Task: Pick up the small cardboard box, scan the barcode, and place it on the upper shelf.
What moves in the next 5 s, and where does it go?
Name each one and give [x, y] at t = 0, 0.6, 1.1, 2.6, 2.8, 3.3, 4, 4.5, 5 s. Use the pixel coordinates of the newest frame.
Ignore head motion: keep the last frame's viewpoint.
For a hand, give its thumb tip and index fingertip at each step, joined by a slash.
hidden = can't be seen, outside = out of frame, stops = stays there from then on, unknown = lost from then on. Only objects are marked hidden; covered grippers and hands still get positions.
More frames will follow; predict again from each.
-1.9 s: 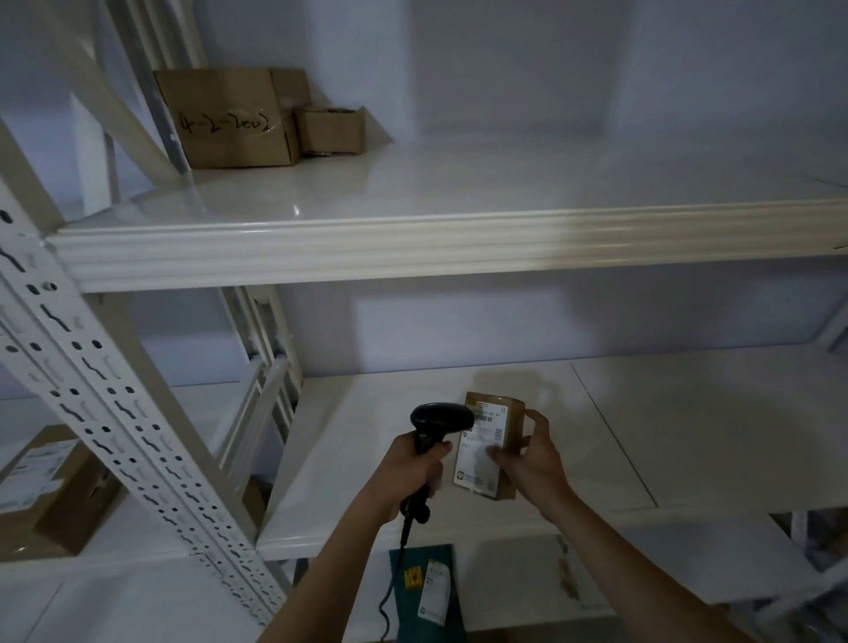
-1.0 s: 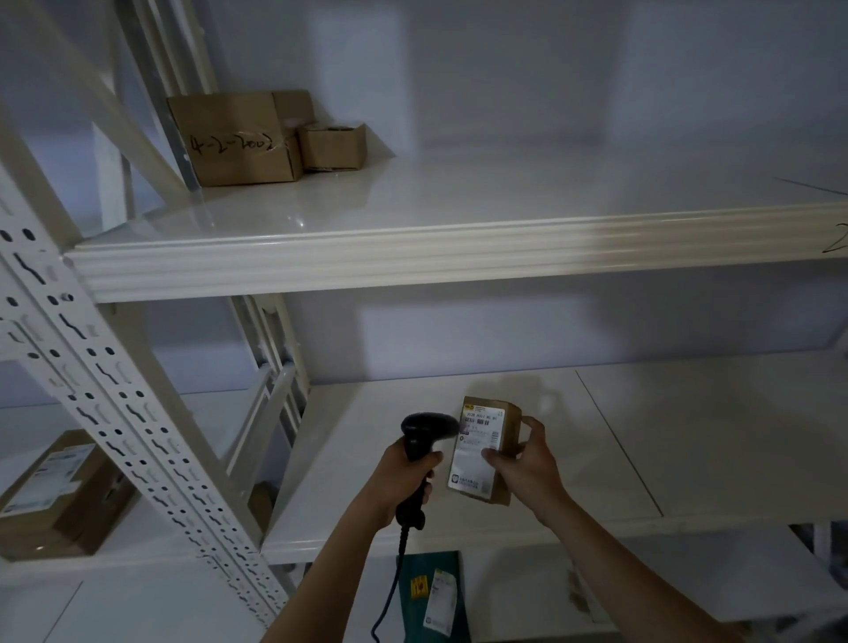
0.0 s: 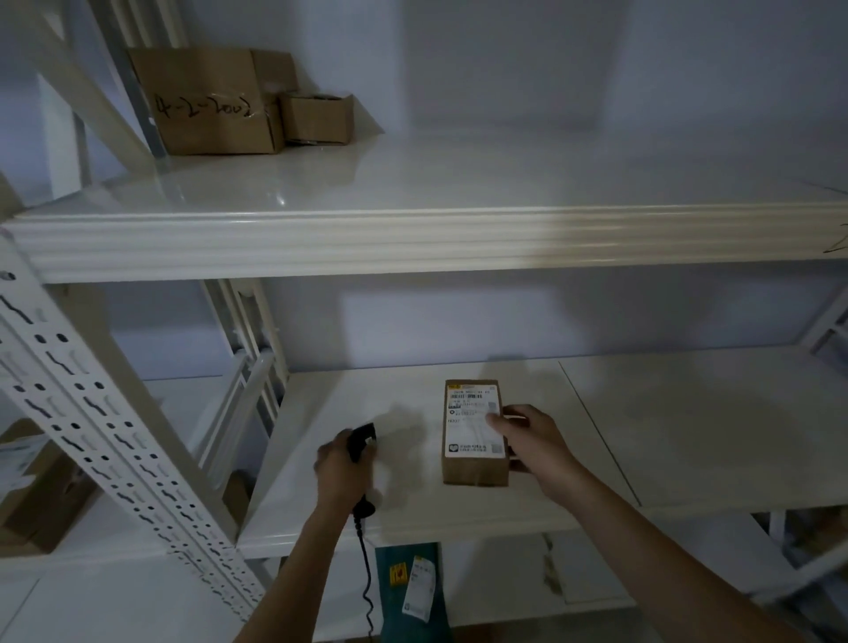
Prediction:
small cardboard box with white label: [473, 432] [446, 364] [444, 256] [387, 112] [378, 109] [372, 107] [397, 119] stops
left hand: [373, 443]/[353, 433] [441, 388]/[427, 331] [427, 196]/[413, 186] [333, 124]/[355, 96] [327, 116]/[341, 111] [336, 123]/[357, 91] outside outside unknown
right hand: [489, 416]/[494, 413] [450, 398]/[450, 323] [462, 223]/[467, 222] [410, 132]/[413, 110] [395, 130]/[402, 119] [399, 135]/[394, 75] outside unknown

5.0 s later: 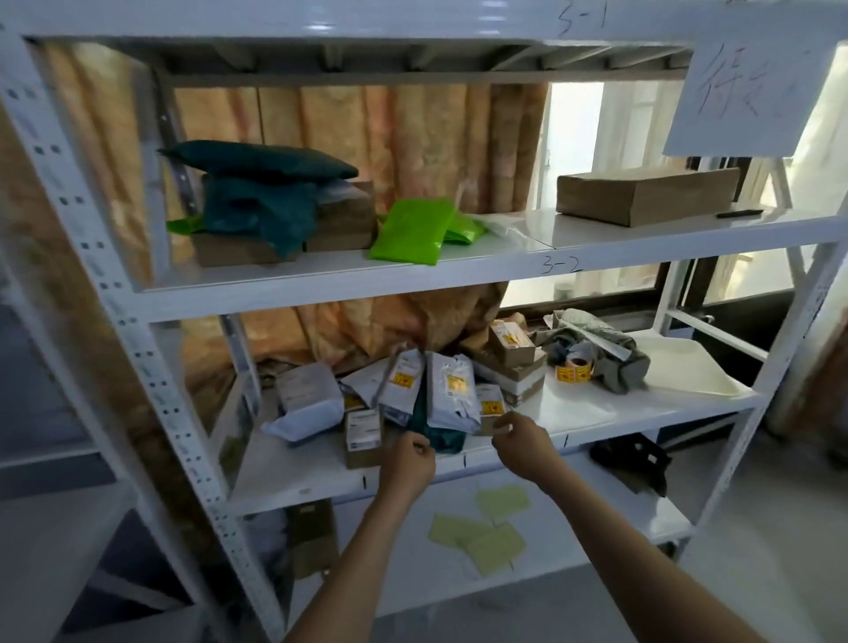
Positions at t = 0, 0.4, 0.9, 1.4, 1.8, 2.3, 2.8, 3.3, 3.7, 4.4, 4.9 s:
small cardboard box with white label and yellow sticker: [511, 342] [511, 342] [511, 342] [511, 345] [509, 354] [459, 365] [312, 454] outside hidden hidden hidden
left hand: [428, 444]/[429, 441] [467, 372]/[470, 379] [485, 334]/[487, 338] [500, 335]/[505, 342] [506, 339]/[489, 344] [460, 353]/[445, 353] [320, 462]/[304, 446] outside unknown
right hand: [499, 434]/[496, 428] [514, 372]/[516, 368] [515, 336]/[521, 333] [517, 336]/[520, 341] [510, 339]/[513, 347] [465, 352]/[464, 348] [316, 444]/[302, 434] outside unknown

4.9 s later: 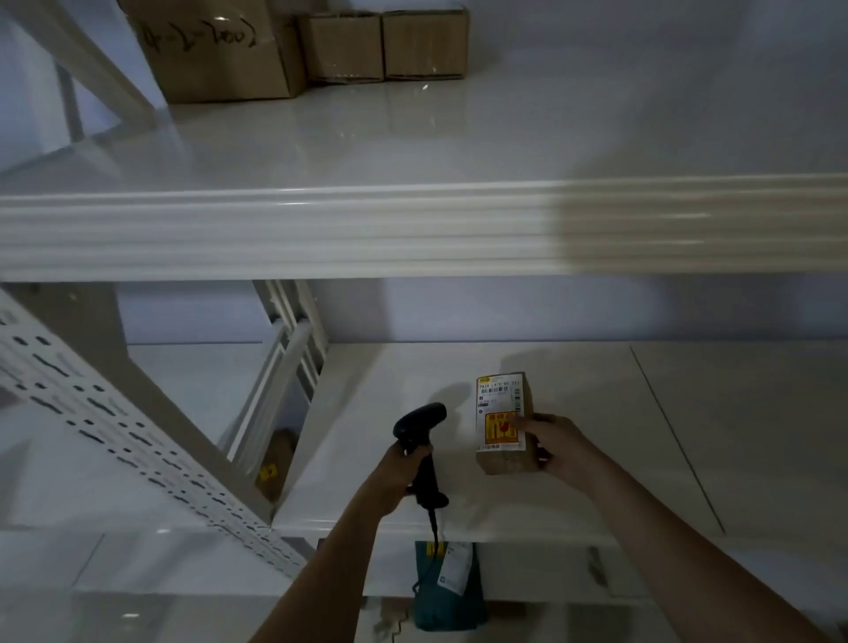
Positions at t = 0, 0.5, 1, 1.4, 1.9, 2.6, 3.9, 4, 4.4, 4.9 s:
black handheld barcode scanner: [420, 448] [449, 437] [479, 428] [483, 424] [419, 444] [402, 442] [402, 442] [402, 442] [402, 442] hidden
small cardboard box with white label and yellow sticker: [504, 423] [535, 435] [532, 431] [535, 434] [545, 438] [535, 428] [846, 69] [715, 73] [562, 35] [514, 17]
left hand: [432, 446]/[431, 446] [468, 432]/[468, 437] [494, 426]/[497, 431] [500, 423]/[503, 427] [436, 446]/[418, 448] [521, 470]/[520, 399] [781, 116]/outside [673, 122]/[673, 3] [486, 45]/[521, 8] [446, 26]/[468, 19]
right hand: [508, 423]/[508, 421] [533, 445]/[551, 436] [529, 441]/[559, 426] [533, 444]/[559, 429] [546, 441]/[563, 433] [543, 401]/[538, 408] outside [736, 112]/outside [602, 72]/[583, 29] [544, 52]/[550, 15]

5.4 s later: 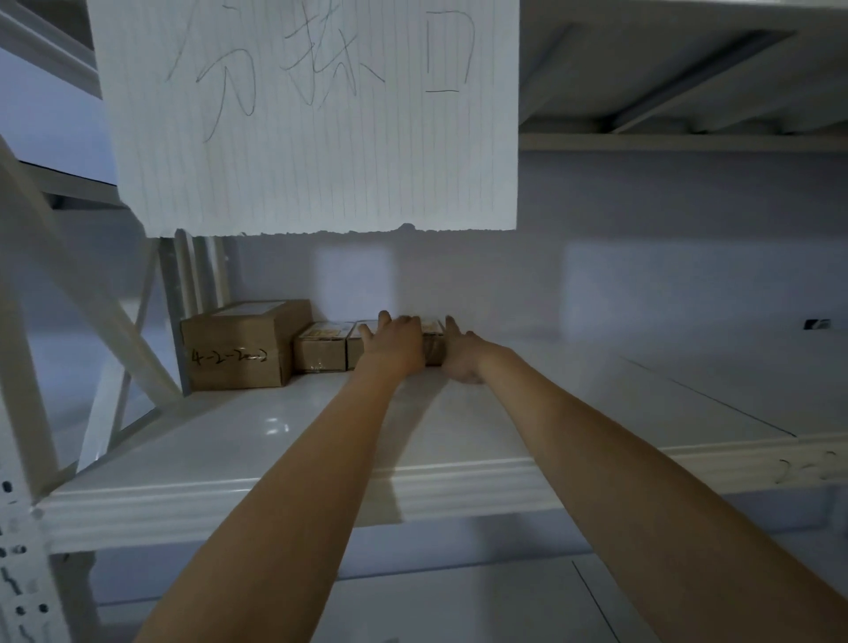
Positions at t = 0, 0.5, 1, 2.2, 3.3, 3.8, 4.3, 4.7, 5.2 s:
left hand: [410, 350]/[415, 334] outside unknown
right hand: [441, 364]/[449, 315] outside unknown

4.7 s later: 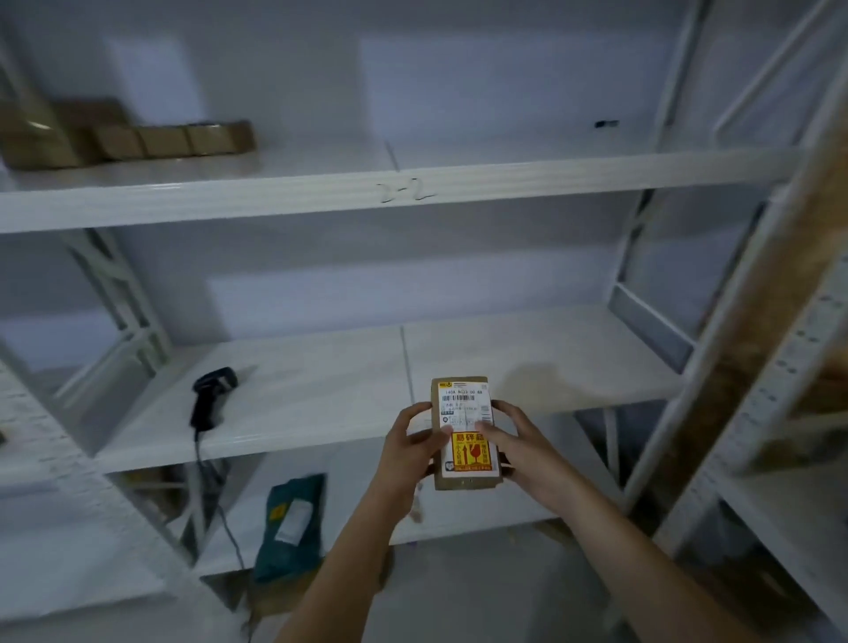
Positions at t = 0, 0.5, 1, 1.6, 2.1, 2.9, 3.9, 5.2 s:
black handheld barcode scanner: [208, 396] [208, 396] [208, 396] [209, 395] [217, 379] [239, 344] [244, 350] [232, 389]
small cardboard box with white label and yellow sticker: [465, 432] [334, 372] [290, 345] [256, 347] [258, 355] [271, 340] [277, 345] [241, 319]
left hand: [450, 428]/[438, 407] [324, 381]/[319, 373] [252, 372]/[254, 367] [211, 394]/[201, 401] [224, 372]/[223, 366] [242, 338]/[239, 344] [244, 341]/[242, 346] [246, 317]/[259, 311]
right hand: [476, 423]/[486, 401] [343, 379]/[352, 365] [296, 354]/[308, 350] [268, 355]/[290, 353] [273, 363]/[305, 362] [285, 351]/[314, 344] [288, 355]/[316, 349] [279, 319]/[296, 322]

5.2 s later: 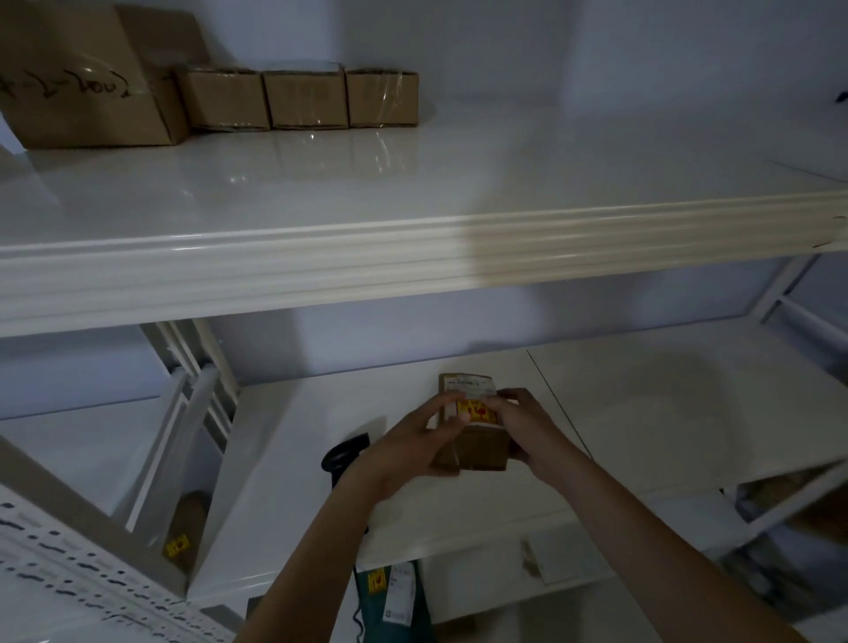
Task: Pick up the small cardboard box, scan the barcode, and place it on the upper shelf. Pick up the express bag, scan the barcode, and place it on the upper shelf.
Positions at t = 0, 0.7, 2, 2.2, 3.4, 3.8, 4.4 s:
small cardboard box with white label and yellow sticker: [472, 422] outside [551, 85] [504, 79] [576, 39] hidden hidden
left hand: [469, 412]/[470, 392] [830, 359]/[671, 301] [472, 113]/[496, 85] [431, 102]/[453, 80] outside outside unknown
right hand: [479, 394]/[487, 391] [756, 417]/[772, 312] [546, 125]/[528, 101] [510, 113]/[494, 91] outside outside unknown

